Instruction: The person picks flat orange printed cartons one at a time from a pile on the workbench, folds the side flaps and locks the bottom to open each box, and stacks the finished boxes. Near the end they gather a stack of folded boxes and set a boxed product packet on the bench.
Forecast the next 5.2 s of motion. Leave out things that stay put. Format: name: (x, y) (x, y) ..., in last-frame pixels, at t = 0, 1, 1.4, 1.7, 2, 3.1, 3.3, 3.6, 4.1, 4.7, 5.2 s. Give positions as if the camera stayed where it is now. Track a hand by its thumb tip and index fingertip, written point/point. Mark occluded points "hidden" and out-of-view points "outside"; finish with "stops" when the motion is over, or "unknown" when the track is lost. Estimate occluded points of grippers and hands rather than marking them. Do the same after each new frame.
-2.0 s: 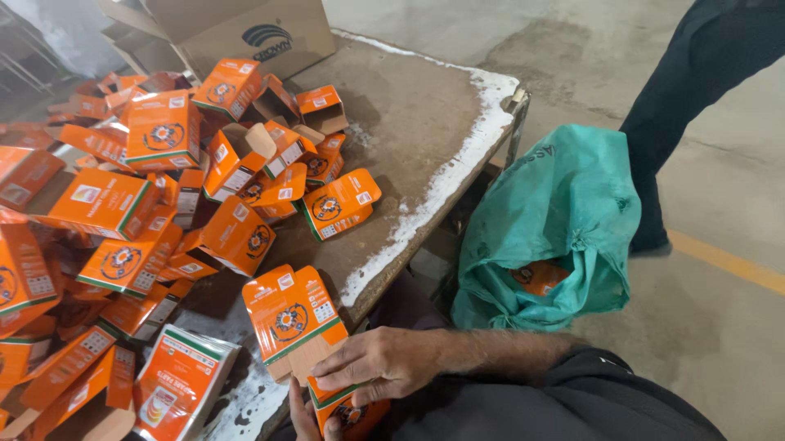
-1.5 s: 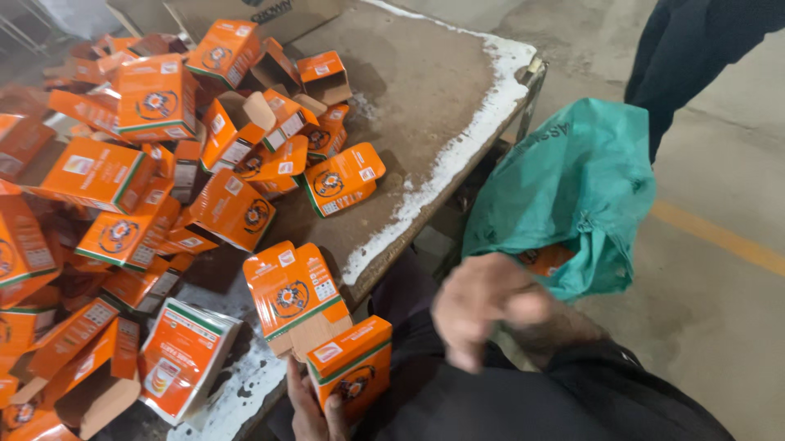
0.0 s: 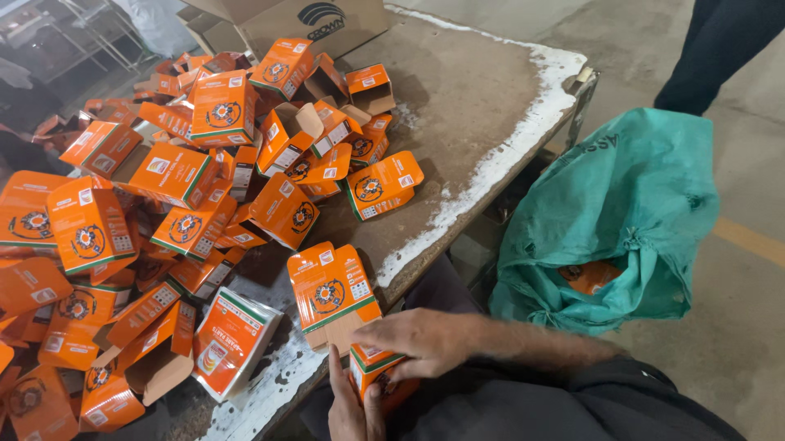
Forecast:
orange printed carton: (383, 374) (374, 375) (375, 371) (384, 365) (401, 341) hidden hidden hidden hidden hidden hidden
stack of flat orange cartons: (331, 295) (331, 295) (331, 295) (331, 295) (331, 295) (334, 292) (327, 311) (353, 324) (335, 312) (324, 314) (238, 326)
orange printed carton: hidden hidden hidden hidden hidden hidden hidden hidden hidden (336, 300) (298, 340)
left hand: (373, 382)/(325, 349) (358, 389)/(313, 363) (363, 390)/(316, 363) (367, 393)/(324, 359) (296, 425)/(267, 395) (374, 349)/(320, 327) (363, 342)/(303, 315) (363, 326)/(321, 287) (335, 311)/(301, 296) (343, 320)/(294, 311) (303, 358)/(270, 345)
right hand: (395, 384)/(353, 335) (403, 369)/(362, 328) (407, 365)/(368, 320) (412, 353)/(376, 312) (382, 307)/(362, 294) (387, 293)/(381, 262) (404, 293)/(376, 273) (371, 262)/(363, 244) (340, 296)/(327, 278) (283, 310)/(262, 282) (307, 321)/(292, 264)

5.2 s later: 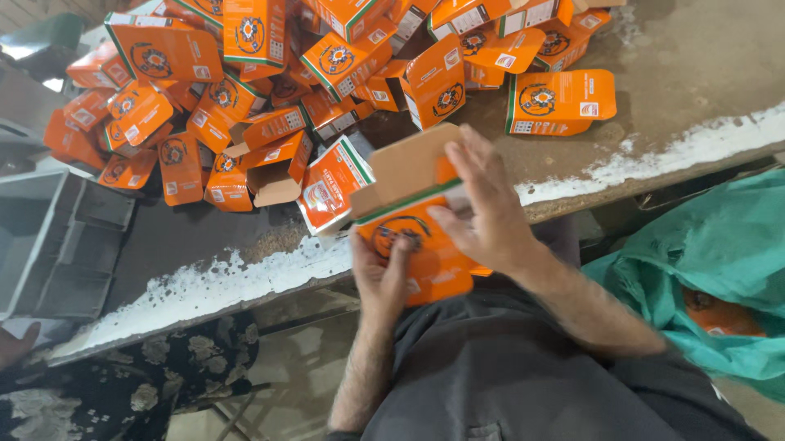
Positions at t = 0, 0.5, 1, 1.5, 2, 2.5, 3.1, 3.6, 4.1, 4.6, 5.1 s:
orange printed carton: (415, 220) (459, 258) (458, 269) (462, 269) (459, 267) (469, 284) (470, 285) (483, 284) (475, 286) (458, 274) (462, 260)
left hand: (405, 238)/(379, 211) (460, 274)/(414, 210) (458, 276)/(432, 240) (462, 288)/(428, 244) (450, 274)/(386, 196) (477, 290)/(418, 213) (471, 283)/(425, 224) (462, 297)/(432, 241) (458, 294)/(428, 241) (438, 279)/(400, 238) (404, 272)/(363, 235)
right hand: (435, 208)/(458, 143) (494, 228)/(474, 220) (492, 241)/(476, 245) (503, 222)/(481, 185) (492, 248)/(474, 232) (477, 286)/(464, 255) (481, 290)/(466, 262) (503, 272)/(487, 246) (496, 287)/(473, 257) (492, 270)/(479, 248) (496, 244)/(472, 205)

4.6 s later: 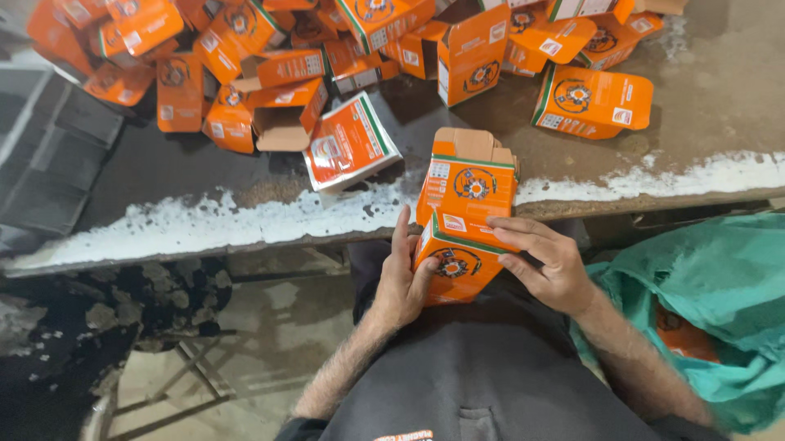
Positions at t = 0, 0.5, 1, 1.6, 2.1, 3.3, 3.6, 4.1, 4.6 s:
orange printed carton: hidden hidden (466, 189) (466, 192) (468, 192) (462, 240) (459, 248) (457, 256) (468, 270)
left hand: (437, 259)/(406, 210) (405, 245)/(368, 201) (412, 261)/(382, 215) (459, 253)/(439, 203) (479, 217)/(443, 169) (464, 261)/(431, 202) (457, 260)/(430, 223) (455, 257)/(394, 171) (470, 268)/(433, 187)
right hand: (496, 260)/(489, 235) (502, 234)/(485, 191) (537, 132)/(530, 100) (483, 196)/(480, 170) (450, 161)/(455, 131) (494, 222)/(491, 176) (488, 232)/(477, 224) (490, 249)/(509, 243) (473, 262)/(468, 233)

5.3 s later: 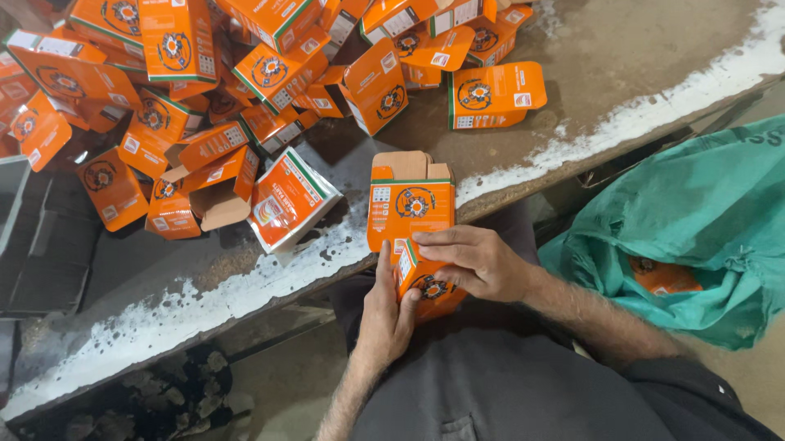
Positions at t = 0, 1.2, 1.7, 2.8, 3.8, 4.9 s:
orange printed carton: (428, 281) (425, 267) (419, 264) hidden hidden hidden
orange printed carton: hidden hidden hidden (410, 209) (396, 197) (415, 259)
left hand: (415, 290)/(380, 242) (401, 279)/(354, 246) (397, 275)/(353, 243) (386, 284)/(345, 253) (370, 236)/(338, 212) (404, 264)/(370, 234)
right hand: (437, 279)/(422, 253) (456, 261)/(452, 233) (448, 255)/(430, 219) (427, 178)/(421, 155) (322, 244)/(308, 196) (434, 254)/(454, 239)

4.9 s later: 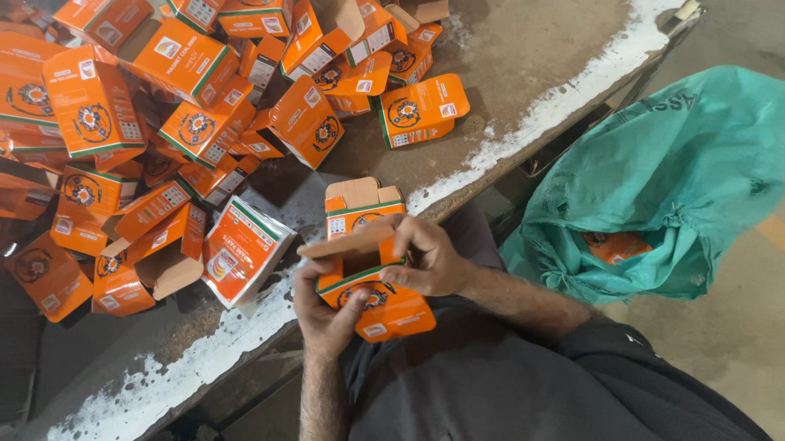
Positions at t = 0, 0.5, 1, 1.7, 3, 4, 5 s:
stack of flat orange cartons: (364, 205) (364, 205) (364, 205) (364, 205) (364, 205) (363, 234) (355, 233)
orange printed carton: (372, 284) (383, 307) (389, 310) (393, 303) (389, 295) hidden hidden
left hand: (365, 291)/(325, 268) (387, 303)/(311, 258) (377, 297)/(323, 255) (383, 306)/(347, 263) (369, 303)/(329, 271) (178, 163)/(158, 161) (336, 288)/(303, 269)
right hand: (386, 277)/(404, 258) (396, 303)/(402, 278) (396, 306)/(377, 283) (402, 296)/(379, 274) (417, 275)/(403, 254) (405, 250)/(394, 230) (410, 276)/(385, 261)

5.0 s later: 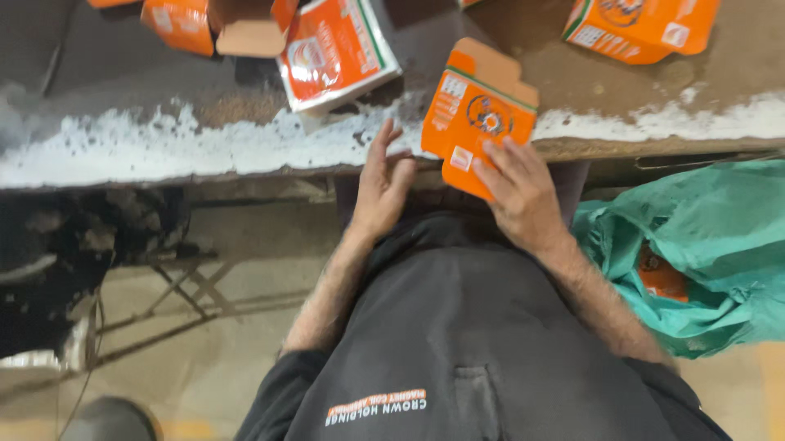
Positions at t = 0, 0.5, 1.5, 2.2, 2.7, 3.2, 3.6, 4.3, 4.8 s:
stack of flat orange cartons: (481, 119) (473, 149) (480, 116) stops
orange printed carton: (481, 119) (474, 146) (502, 66) (473, 163) (476, 171) (468, 200) (478, 212) (494, 214) (493, 220)
left hand: (410, 161)/(387, 118) (439, 160)/(434, 112) (467, 112)/(443, 72) (464, 185)/(423, 100) (464, 179)/(449, 134) (463, 190)/(422, 89) (484, 213)/(464, 112) (477, 224)/(455, 147) (475, 221)/(454, 151)
right hand: (489, 197)/(479, 166) (468, 168)/(500, 107) (413, 71)/outside (504, 166)/(534, 94) (507, 166)/(521, 160) (500, 204)/(517, 190) (490, 196)/(495, 163) (529, 203)/(528, 174) (520, 218)/(509, 181)

